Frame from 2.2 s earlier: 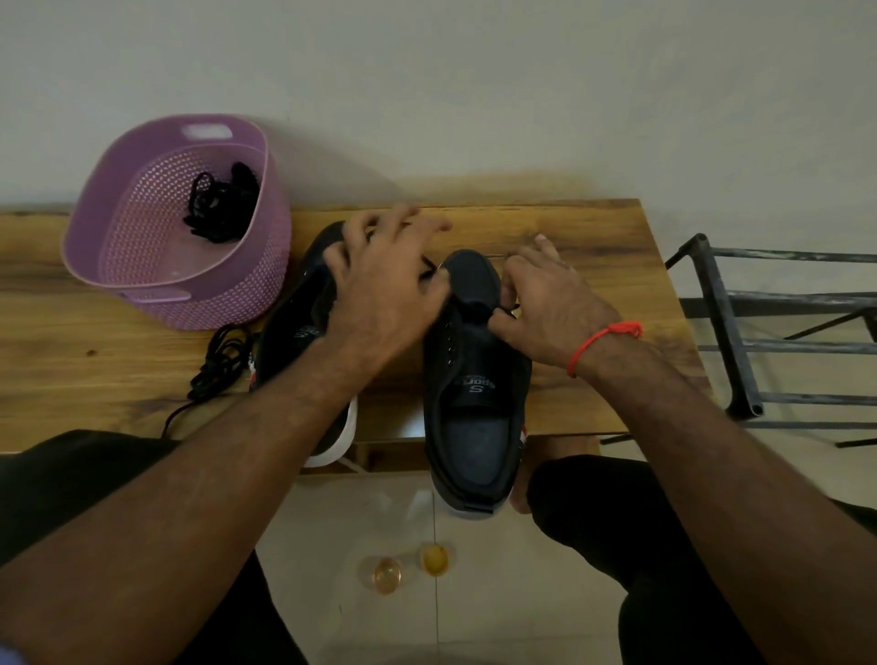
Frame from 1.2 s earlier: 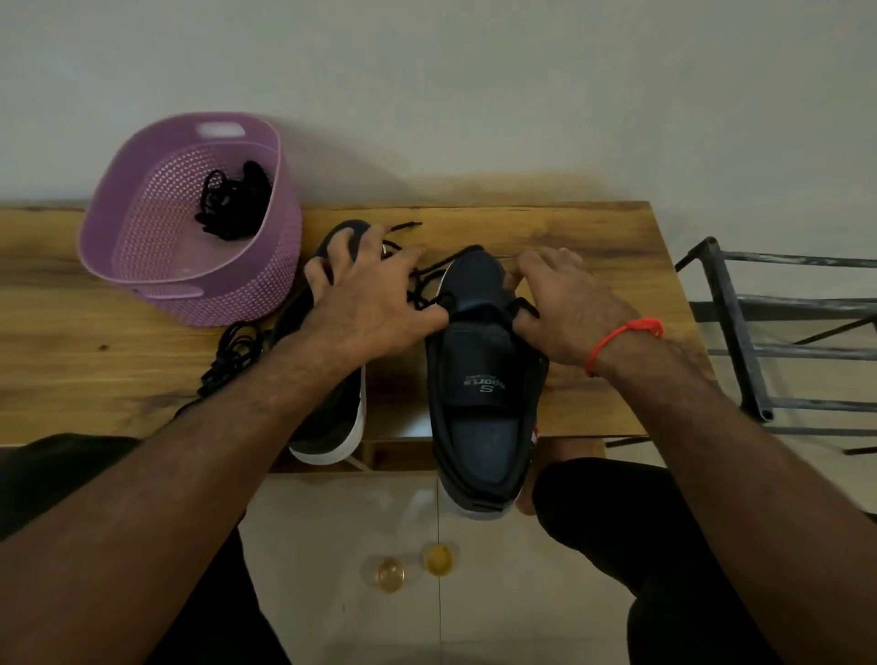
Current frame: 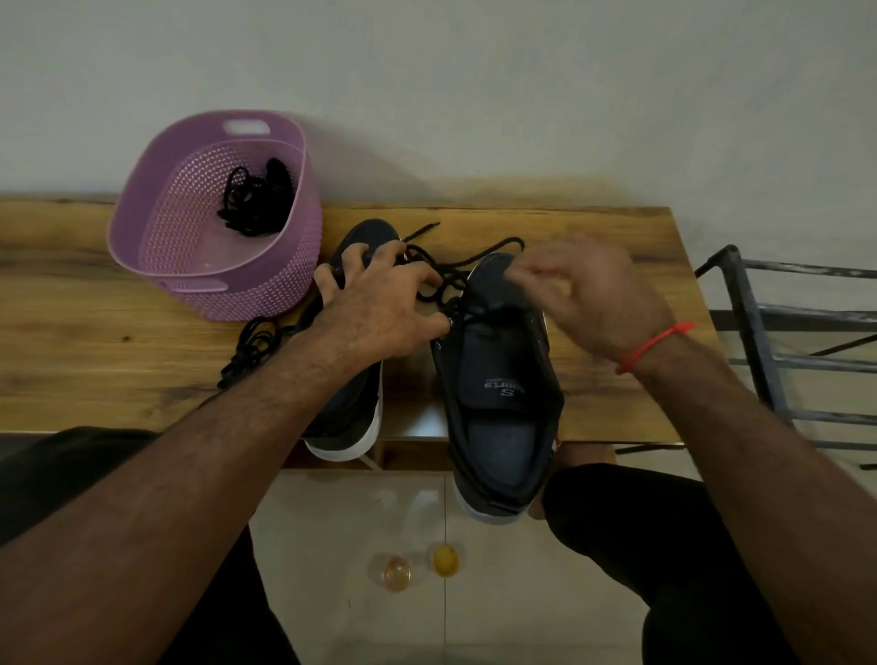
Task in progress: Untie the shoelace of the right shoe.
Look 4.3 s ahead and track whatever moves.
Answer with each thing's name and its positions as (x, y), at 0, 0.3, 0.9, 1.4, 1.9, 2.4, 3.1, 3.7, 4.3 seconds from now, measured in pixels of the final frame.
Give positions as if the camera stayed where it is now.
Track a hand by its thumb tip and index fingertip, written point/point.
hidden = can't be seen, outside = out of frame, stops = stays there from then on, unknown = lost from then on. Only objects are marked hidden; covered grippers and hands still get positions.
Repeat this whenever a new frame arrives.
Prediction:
black shoelace: (452, 276) (455, 279) (501, 257) (456, 288) (475, 276) (579, 241) (509, 273) (538, 264) (499, 304)
left hand: (446, 322)/(441, 274) (449, 319)/(440, 264) (448, 324)/(438, 268) (470, 327)/(478, 260) (497, 268)/(519, 252) (463, 329)/(461, 243) (481, 278)/(489, 275) (459, 313)/(458, 255) (458, 315)/(455, 260)
right hand: (515, 275)/(507, 277) (492, 309)/(491, 304) (613, 187)/(597, 180) (482, 305)/(467, 308) (469, 322)/(458, 286) (588, 188)/(580, 221) (492, 307)/(477, 276) (538, 247)/(523, 254) (491, 325)/(512, 308)

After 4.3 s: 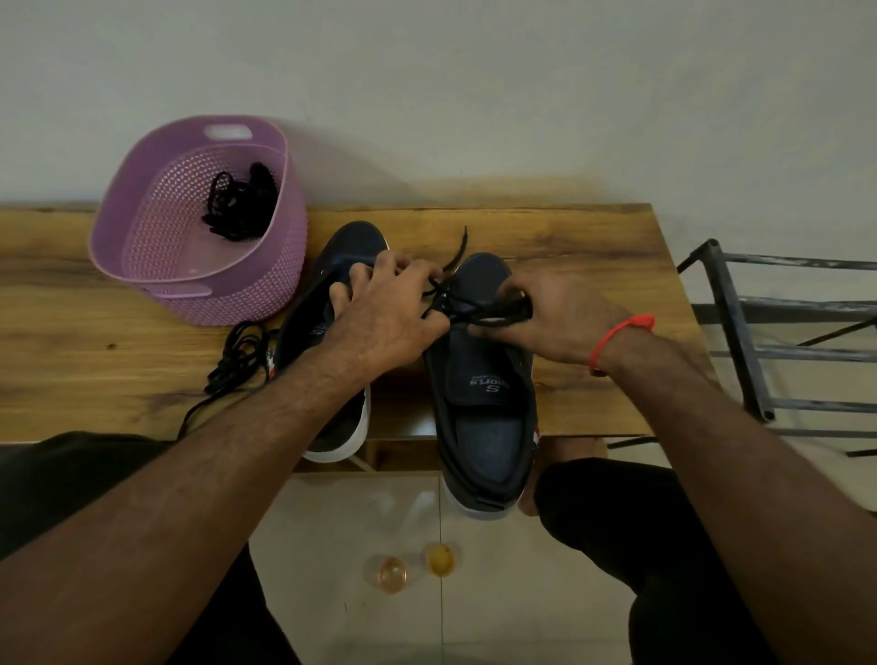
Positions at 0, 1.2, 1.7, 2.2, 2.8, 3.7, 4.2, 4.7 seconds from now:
black shoelace: (482, 302) (571, 253) (560, 322) (539, 231) (470, 260) (438, 297) (454, 277) (222, 327)
left hand: (443, 313)/(439, 260) (451, 316)/(447, 236) (450, 319)/(454, 257) (540, 333)/(519, 256) (461, 212)/(493, 251) (399, 217)/(442, 248) (470, 276)/(473, 264) (246, 325)/(256, 323)
right hand: (474, 323)/(496, 305) (560, 211)/(566, 230) (540, 321)/(548, 327) (544, 162)/(516, 214) (463, 252)/(452, 284) (440, 323)/(438, 261) (460, 284)/(443, 252) (380, 308)/(364, 262)

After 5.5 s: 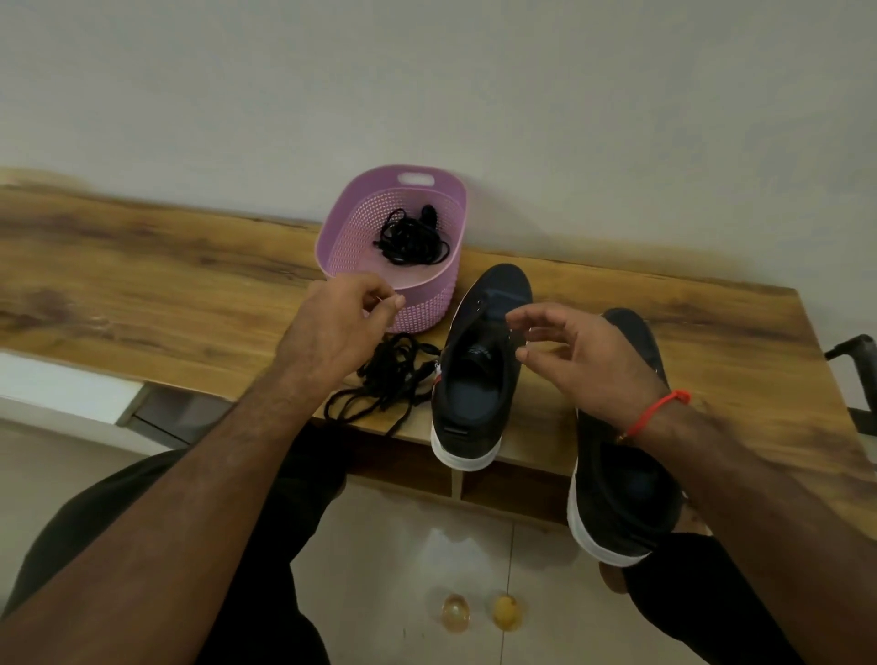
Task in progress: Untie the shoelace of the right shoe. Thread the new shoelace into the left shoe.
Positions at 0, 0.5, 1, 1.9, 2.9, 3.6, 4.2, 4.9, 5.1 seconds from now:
black sneaker with white sole: (625, 446) (638, 439) (706, 414) (716, 401) stops
black sneaker with white sole: (480, 365) (492, 366) (528, 374) (523, 379) stops
black shoelace: (411, 237) (411, 237) (411, 237) (422, 247) (441, 150) (559, 151) (602, 219) (610, 247) (591, 224)
left hand: (401, 294)/(398, 297) (487, 352)/(500, 310) (536, 351)/(536, 323) (406, 245)/(407, 241) (422, 68)/(435, 53) outside (559, 306)/(582, 278) (510, 239)/(524, 210) (454, 224)/(471, 200)
right hand: (515, 352)/(505, 310) (579, 431)/(556, 366) (635, 379)/(608, 331) (527, 361)/(524, 302) (555, 255)/(551, 217) (511, 236)/(499, 258) (693, 148)/(693, 146) (710, 167)/(673, 160) (688, 185)/(649, 185)

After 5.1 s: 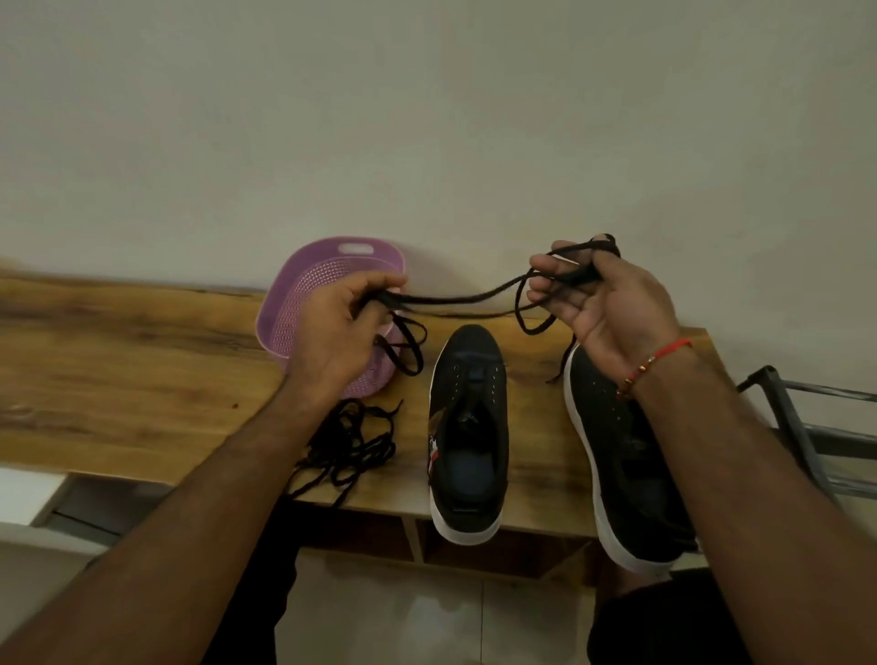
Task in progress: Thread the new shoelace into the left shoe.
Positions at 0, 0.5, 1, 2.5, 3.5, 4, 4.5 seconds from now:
black sneaker with white sole: (467, 433) (467, 433) (467, 433) (467, 433) (493, 467) stops
black shoelace: (507, 291) (527, 344) (546, 291) (534, 371) (495, 402) (539, 390) (544, 355)
left hand: (382, 296)/(397, 274) (254, 286)/(245, 264) (446, 338)/(467, 323) (317, 283)/(310, 289) (451, 434)/(463, 387) (485, 319)/(485, 318) (525, 342)/(524, 321)
right hand: (584, 254)/(553, 254) (629, 246)/(595, 244) (658, 225)/(630, 219) (647, 286)/(649, 290) (511, 408)/(491, 423) (603, 329)/(583, 332) (570, 327)/(555, 331)

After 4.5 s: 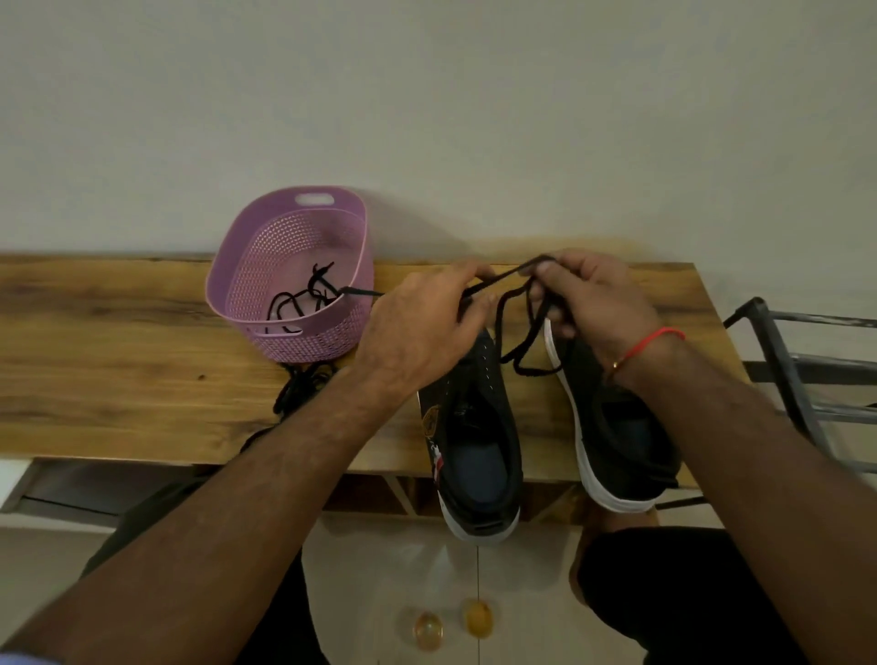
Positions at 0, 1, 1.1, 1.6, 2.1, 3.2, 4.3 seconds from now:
black sneaker with white sole: (470, 420) (470, 420) (468, 419) (471, 440) stops
black shoelace: (515, 299) (510, 325) (493, 318) (494, 319) (461, 316) (467, 314) (476, 314)
left hand: (493, 286)/(492, 263) (444, 302)/(449, 289) (473, 345)/(458, 316) (456, 360)/(458, 333) (453, 274)/(462, 247) (431, 368)/(433, 335) (457, 346)/(460, 332)
right hand: (543, 267)/(526, 272) (536, 276)/(532, 272) (498, 310)/(490, 304) (473, 360)/(452, 360) (449, 343)/(453, 354) (456, 360)/(440, 352) (485, 320)/(472, 314)

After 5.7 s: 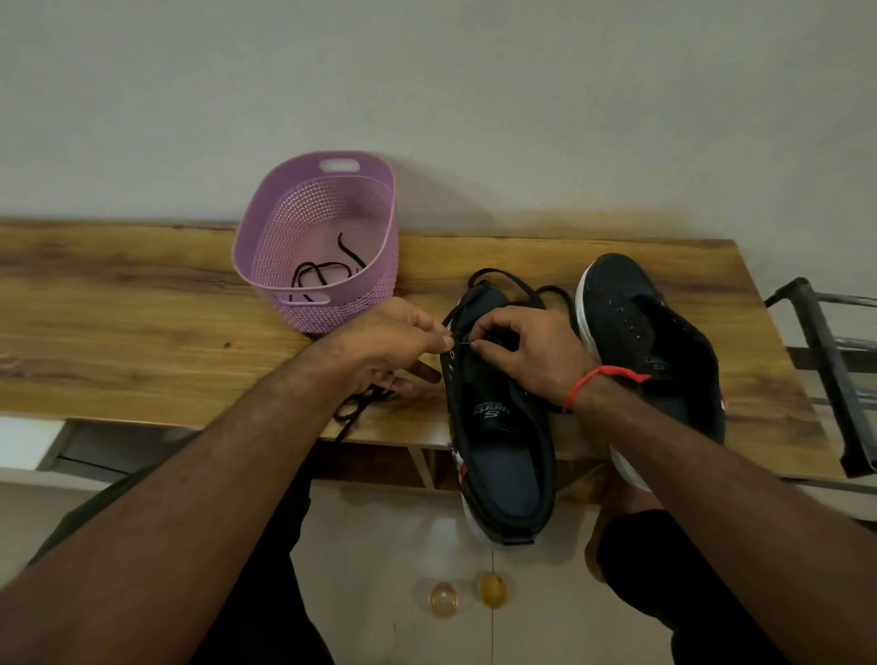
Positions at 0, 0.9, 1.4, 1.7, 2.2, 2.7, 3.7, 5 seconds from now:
black shoelace: (502, 285) (467, 325) (432, 309) (452, 347) (429, 333) (457, 323) (505, 288) (514, 304)
left hand: (450, 341)/(458, 340) (413, 233)/(423, 238) (289, 165)/(329, 182) (457, 353)/(437, 353) (419, 236)/(416, 259) (402, 247)/(404, 287) (487, 279)/(496, 268) (526, 333)/(527, 323)
right hand: (474, 343)/(470, 337) (477, 340)/(471, 319) (480, 348)/(499, 286) (485, 348)/(498, 286) (485, 349)/(500, 286) (524, 285)/(517, 268) (494, 311)/(530, 299) (540, 343)/(538, 340)

